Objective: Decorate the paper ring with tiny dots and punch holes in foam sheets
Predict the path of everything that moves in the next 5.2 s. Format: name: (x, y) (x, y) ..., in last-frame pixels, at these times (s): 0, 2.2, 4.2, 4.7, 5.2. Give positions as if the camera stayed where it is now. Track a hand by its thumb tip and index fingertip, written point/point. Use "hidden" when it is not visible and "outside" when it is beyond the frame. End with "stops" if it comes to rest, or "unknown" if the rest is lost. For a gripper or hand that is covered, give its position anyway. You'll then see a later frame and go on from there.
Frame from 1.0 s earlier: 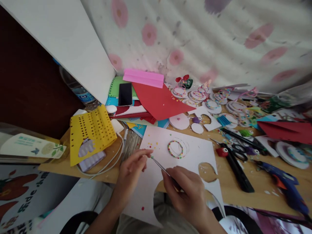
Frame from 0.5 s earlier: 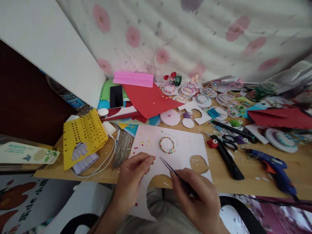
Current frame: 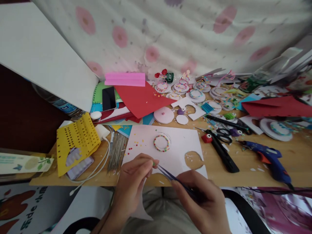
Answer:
blue-purple tweezers: (175, 180) (159, 206) (172, 201) (166, 194) (172, 182)
blue hot glue gun: (266, 155) (277, 151) (247, 170) (232, 155) (275, 154)
tiny green dot: (156, 164) (166, 166) (181, 173) (173, 161) (171, 155)
left hand: (152, 162)/(156, 167) (170, 176)/(166, 186) (181, 182)/(179, 194) (175, 167)/(174, 178) (176, 163)/(175, 171)
right hand: (173, 181)/(176, 191) (260, 161)/(273, 161) (229, 177)/(244, 188) (225, 166)/(239, 160) (265, 158)/(282, 168)

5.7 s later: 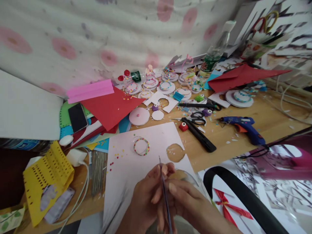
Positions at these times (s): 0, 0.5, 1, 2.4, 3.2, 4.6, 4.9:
blue-purple tweezers: (165, 195) (162, 171) (156, 169) (157, 170) (161, 167) (158, 157) (158, 157)
tiny green dot: (159, 157) (159, 147) (151, 147) (150, 148) (149, 149) hidden hidden
left hand: (161, 168)/(165, 175) (140, 168)/(147, 164) (145, 165)/(146, 147) (145, 165)/(148, 148) (144, 165)/(148, 149) (144, 167)/(148, 157) (144, 166)/(149, 157)
right hand: (166, 185)/(157, 210) (158, 164)/(157, 176) (152, 164)/(153, 175) (152, 164)/(153, 174) (159, 163)/(160, 174) (159, 156)/(160, 157) (159, 156)/(159, 158)

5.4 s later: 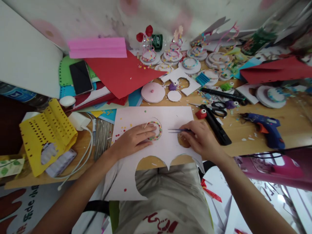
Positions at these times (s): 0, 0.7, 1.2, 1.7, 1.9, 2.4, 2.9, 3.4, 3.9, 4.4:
blue-purple tweezers: (183, 131) (172, 128) (169, 126) (168, 126) (169, 126) (169, 125) (167, 124) (169, 124) (178, 123) (186, 119)
left hand: (152, 144)/(159, 134) (155, 143)/(153, 120) (154, 141)/(154, 120) (154, 141)/(153, 120) (154, 149)/(152, 118) (149, 138)/(149, 122) (148, 137)/(151, 122) (149, 138)/(149, 122) (146, 139)/(145, 116) (86, 152)/(94, 168)
right hand: (183, 133)/(180, 131) (162, 129)/(162, 132) (159, 127)/(160, 130) (159, 128)/(159, 129) (160, 127)/(159, 129) (159, 126)/(159, 128) (158, 125)/(157, 127) (159, 125)/(158, 127) (167, 121)/(162, 126) (189, 116)/(173, 119)

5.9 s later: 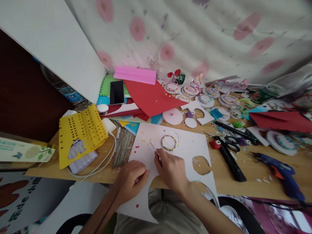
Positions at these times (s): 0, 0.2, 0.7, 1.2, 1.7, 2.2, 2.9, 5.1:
blue-purple tweezers: (157, 154) (154, 155) (158, 153) (159, 153) (175, 182) (198, 193) (207, 193) (183, 208)
blue hot glue gun: (279, 169) (279, 169) (279, 169) (279, 169) (279, 169) (279, 169) (279, 169) (291, 163)
tiny yellow dot: (150, 140) (150, 140) (150, 140) (151, 139) (157, 161) (171, 170) (182, 170) (181, 167)
left hand: (146, 170)/(139, 182) (145, 169)/(139, 181) (145, 170)/(137, 181) (145, 169)/(136, 181) (154, 161)/(159, 160) (167, 169)/(173, 171) (179, 170)/(186, 173) (183, 180)/(180, 198)
right hand: (158, 153)/(157, 158) (156, 157)/(155, 162) (159, 152)/(158, 158) (159, 151)/(158, 155) (171, 180)/(168, 176) (191, 189)/(189, 194) (201, 189)/(198, 195) (278, 174)/(284, 171)

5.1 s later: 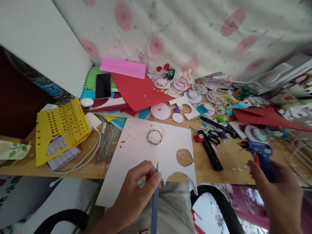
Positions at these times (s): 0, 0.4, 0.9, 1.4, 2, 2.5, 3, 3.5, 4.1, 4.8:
blue-purple tweezers: (156, 198) (161, 212) (164, 214) (165, 212) (164, 210) (164, 209) (162, 190) (162, 177) (172, 169) (175, 151)
blue hot glue gun: (260, 153) (227, 167) (225, 167) (225, 167) (225, 168) (229, 168) (239, 147) (246, 151) (258, 157) (258, 157)
tiny yellow dot: (158, 161) (168, 171) (172, 174) (172, 173) (172, 172) (172, 171) (166, 159) (161, 150) (166, 151) (161, 144)
left hand: (159, 172)/(155, 189) (166, 184)/(158, 202) (169, 188)/(160, 207) (170, 187)/(162, 205) (170, 186)/(161, 203) (170, 184)/(162, 203) (167, 168)/(166, 184) (164, 158)/(163, 171) (169, 159)/(172, 169) (151, 148)/(159, 138)
right hand: (247, 163)/(252, 160) (219, 177)/(231, 164) (220, 175)/(235, 163) (222, 179)/(236, 166) (222, 177)/(234, 166) (220, 176)/(232, 170) (233, 155)/(239, 154) unknown

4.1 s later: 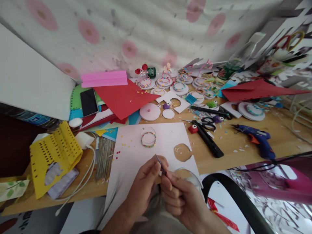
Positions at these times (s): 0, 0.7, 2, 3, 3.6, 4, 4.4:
blue-purple tweezers: (164, 172) (171, 150) (169, 150) (165, 147) stops
tiny yellow dot: (156, 155) (155, 146) stops
left hand: (159, 162)/(165, 171) (146, 152)/(152, 140) (147, 152)/(152, 143) (148, 153)/(152, 146) stops
right hand: (169, 173)/(171, 189) (167, 150)/(176, 158) (167, 150)/(174, 158) (164, 149)/(172, 154) stops

